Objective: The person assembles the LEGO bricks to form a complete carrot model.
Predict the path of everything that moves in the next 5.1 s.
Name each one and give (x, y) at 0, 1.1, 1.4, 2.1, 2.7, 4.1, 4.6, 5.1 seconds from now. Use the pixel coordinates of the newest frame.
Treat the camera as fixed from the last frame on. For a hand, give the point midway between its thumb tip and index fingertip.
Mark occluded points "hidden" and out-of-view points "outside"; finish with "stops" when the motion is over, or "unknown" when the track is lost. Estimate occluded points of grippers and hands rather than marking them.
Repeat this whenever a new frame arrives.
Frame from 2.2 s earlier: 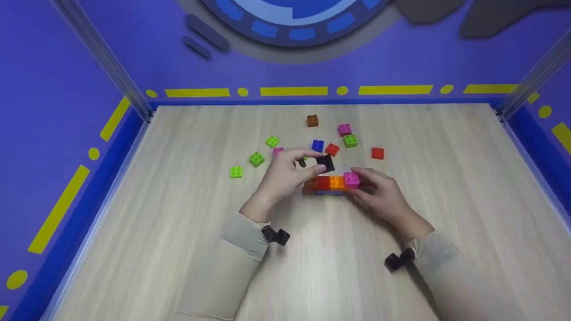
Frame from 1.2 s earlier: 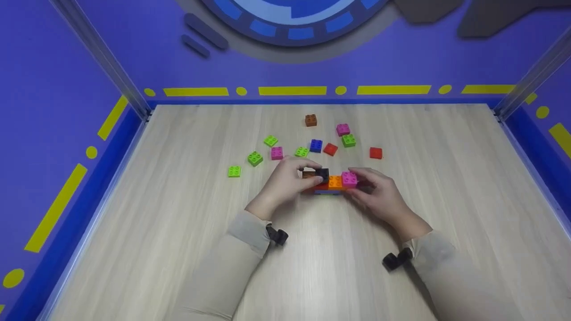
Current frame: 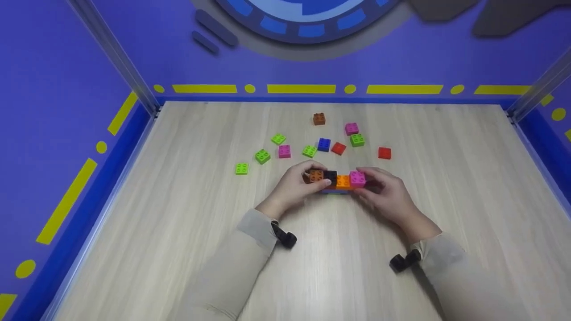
lime green LEGO brick: (357, 140) (357, 140) (357, 140) (356, 140) (353, 145) (344, 174) stops
right hand: (358, 184) (370, 152) (370, 147) (365, 143) (359, 147) (346, 177) stops

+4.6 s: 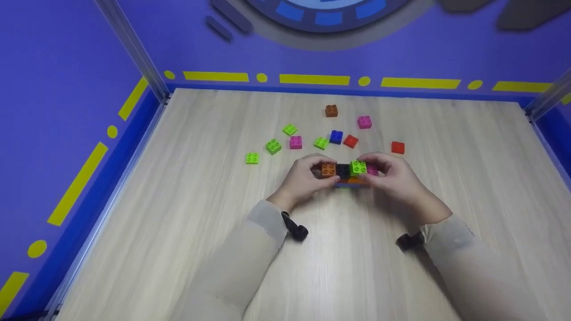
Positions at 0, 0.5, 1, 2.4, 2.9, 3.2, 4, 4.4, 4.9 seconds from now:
left hand: (341, 174) (340, 174) (340, 174) (341, 174) (340, 174) (340, 174) (299, 143) (277, 143) (282, 148)

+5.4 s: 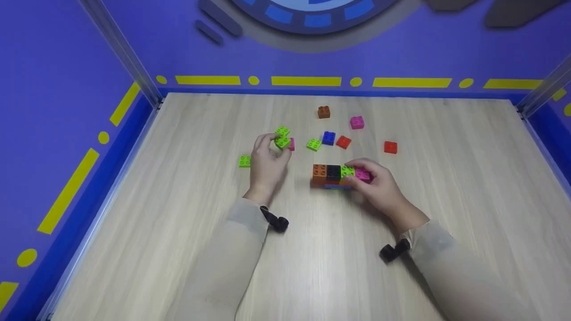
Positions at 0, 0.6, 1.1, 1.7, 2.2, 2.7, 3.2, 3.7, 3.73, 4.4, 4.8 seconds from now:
lime green LEGO brick: (282, 142) (319, 156) (325, 164) stops
left hand: (289, 146) (323, 160) (329, 168) (333, 169) (333, 169) (333, 170) stops
right hand: (348, 175) (347, 175) (347, 175) (347, 175) (348, 175) (347, 175) (348, 175) (347, 175) (348, 175) (356, 153) (364, 130)

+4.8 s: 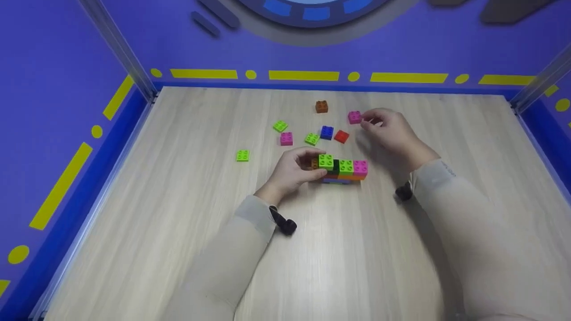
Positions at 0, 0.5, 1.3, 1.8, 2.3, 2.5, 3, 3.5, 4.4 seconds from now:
pink LEGO brick: (354, 117) (354, 116) (356, 123) (358, 134) (361, 145) (359, 150) (354, 161) stops
right hand: (363, 124) (358, 121) (358, 127) (358, 138) (362, 149) (361, 153) (354, 166) stops

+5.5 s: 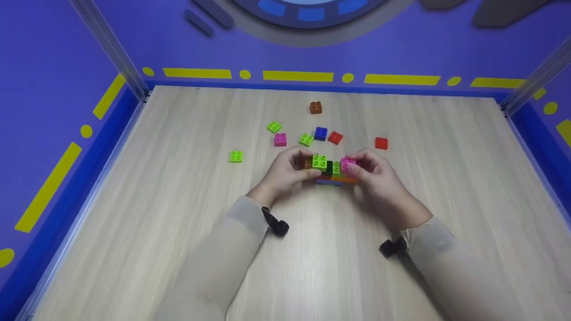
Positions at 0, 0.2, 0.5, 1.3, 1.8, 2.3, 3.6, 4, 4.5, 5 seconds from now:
pink LEGO brick: (280, 139) (280, 139) (280, 139) (281, 139) (281, 146) (285, 146) (322, 149) (332, 156) (333, 160) (333, 163)
left hand: (321, 168) (322, 168) (317, 162) (285, 142) (287, 148) (291, 147) (327, 151) (339, 159) (338, 163) (338, 164)

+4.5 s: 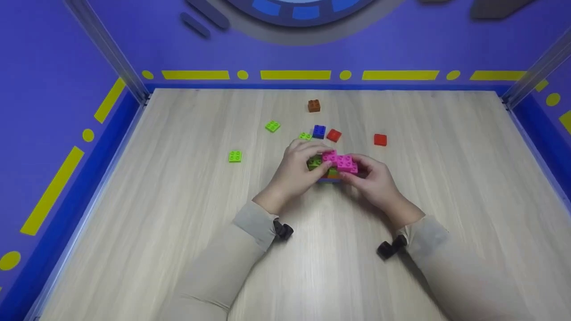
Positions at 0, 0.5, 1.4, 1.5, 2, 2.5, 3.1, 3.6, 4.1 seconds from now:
left hand: (336, 160) (336, 161) (336, 164) (336, 165) (335, 165) (327, 166) (326, 166) (311, 143) (316, 128)

